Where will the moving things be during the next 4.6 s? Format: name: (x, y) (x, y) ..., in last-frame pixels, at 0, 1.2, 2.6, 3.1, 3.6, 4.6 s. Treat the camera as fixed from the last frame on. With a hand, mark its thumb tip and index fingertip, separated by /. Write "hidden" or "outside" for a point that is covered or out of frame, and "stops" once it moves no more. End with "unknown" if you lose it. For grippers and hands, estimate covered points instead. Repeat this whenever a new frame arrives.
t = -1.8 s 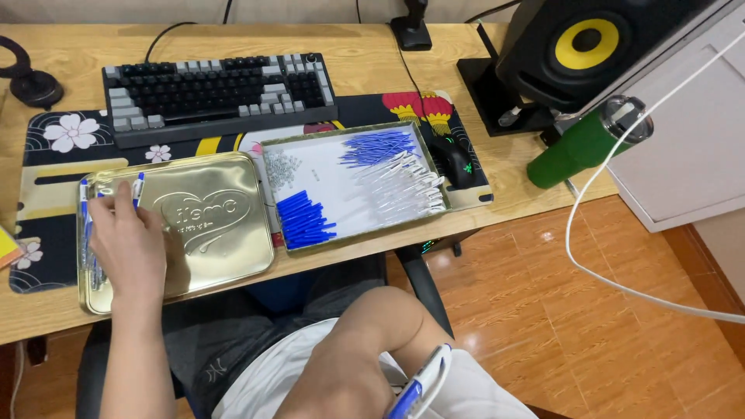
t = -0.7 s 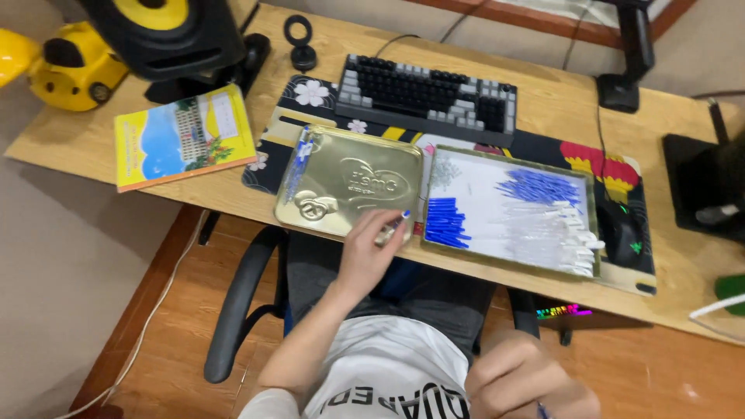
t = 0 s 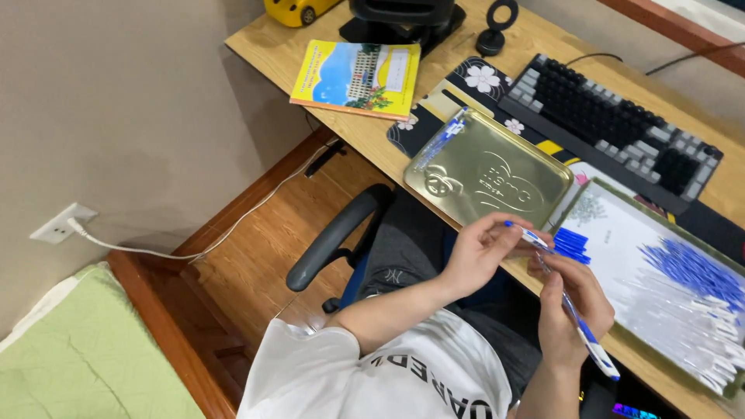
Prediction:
blue and white ballpoint pen: (579, 320) (636, 317) (657, 297) outside (691, 239) (656, 283)
clear-barrel pen with white top: (530, 237) (603, 255) (662, 235) outside (686, 193) hidden
thin blue ink refill: hidden hidden hidden (633, 232) (577, 219) (597, 243)
left hand: (519, 230)/(532, 229) (601, 246)/(616, 240) (610, 256)/(614, 249) (592, 251)/(600, 245) (555, 240)/(557, 235) (592, 251)/(599, 241)
right hand: (555, 268)/(548, 260) (616, 268)/(607, 259) (654, 248)/(653, 240) outside (651, 208)/(642, 211) (615, 231)/(617, 223)

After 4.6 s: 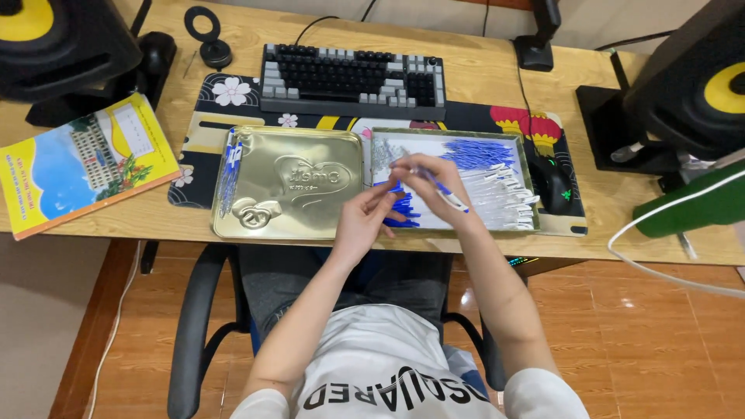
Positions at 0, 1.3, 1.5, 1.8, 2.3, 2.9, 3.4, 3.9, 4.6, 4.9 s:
blue and white ballpoint pen: (442, 191) (513, 188) (489, 206) (442, 231) (442, 251) (441, 250) (439, 249) (426, 233) (443, 210) (494, 175)
clear-barrel pen with white top: hidden (247, 159) (268, 174) (316, 182) (380, 231) (380, 212) (385, 210) (339, 194) (417, 174) (472, 138)
left hand: (392, 196)/(394, 183) (246, 173)/(244, 172) (259, 187)/(259, 183) (309, 202)/(313, 190) (377, 219)/(387, 208) (382, 215)/(377, 205) (394, 213)/(388, 205) (342, 198)/(339, 183) (387, 210)/(390, 208) (392, 219)/(397, 218)
right hand: (395, 170)/(393, 162) (489, 170)/(486, 163) (462, 183)/(458, 179) (410, 204)/(400, 201) (413, 212)/(392, 205) (405, 223)/(406, 218) (416, 214)/(405, 203) (400, 211)/(397, 206) (410, 174)/(406, 176) (468, 138)/(457, 138)

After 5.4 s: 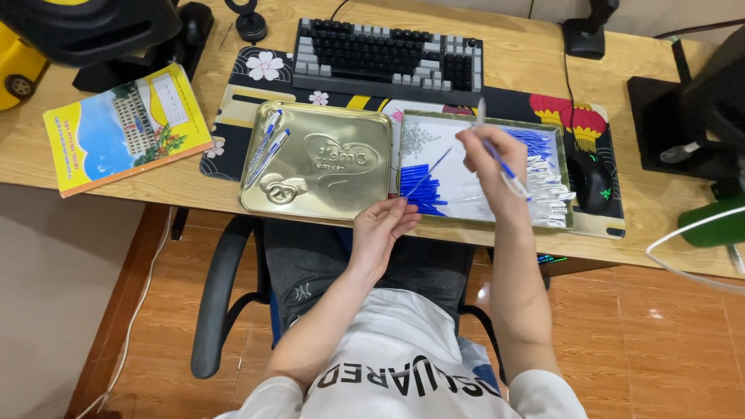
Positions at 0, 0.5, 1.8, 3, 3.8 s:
blue and white ballpoint pen: (503, 166) (456, 133) (567, 231) (424, 224) (472, 222)
clear-barrel pen with white top: (480, 122) (430, 99) hidden hidden hidden
clear-barrel pen with white top: (268, 158) (268, 158) (295, 140) (368, 184) (420, 195)
thin blue ink refill: (427, 173) (382, 162) hidden hidden hidden
left hand: (400, 201)/(405, 202) (370, 197)/(376, 199) (285, 161)/(292, 139) (372, 187)/(363, 174) (407, 199)/(421, 184)
right hand: (457, 131)/(456, 142) (416, 121)/(416, 125) (539, 221)/(537, 208) (392, 194)/(388, 189) (448, 191)/(442, 189)

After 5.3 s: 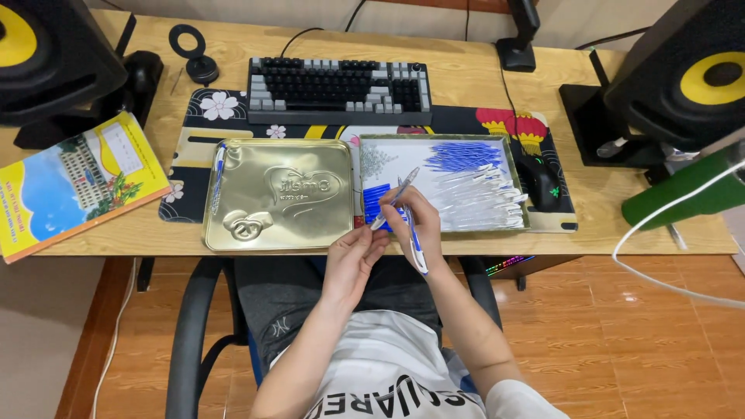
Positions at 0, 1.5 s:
blue and white ballpoint pen: (413, 236) (394, 197)
left hand: (367, 229)/(375, 227) (340, 213)/(346, 215)
right hand: (383, 203)/(382, 201) (349, 183)/(344, 178)

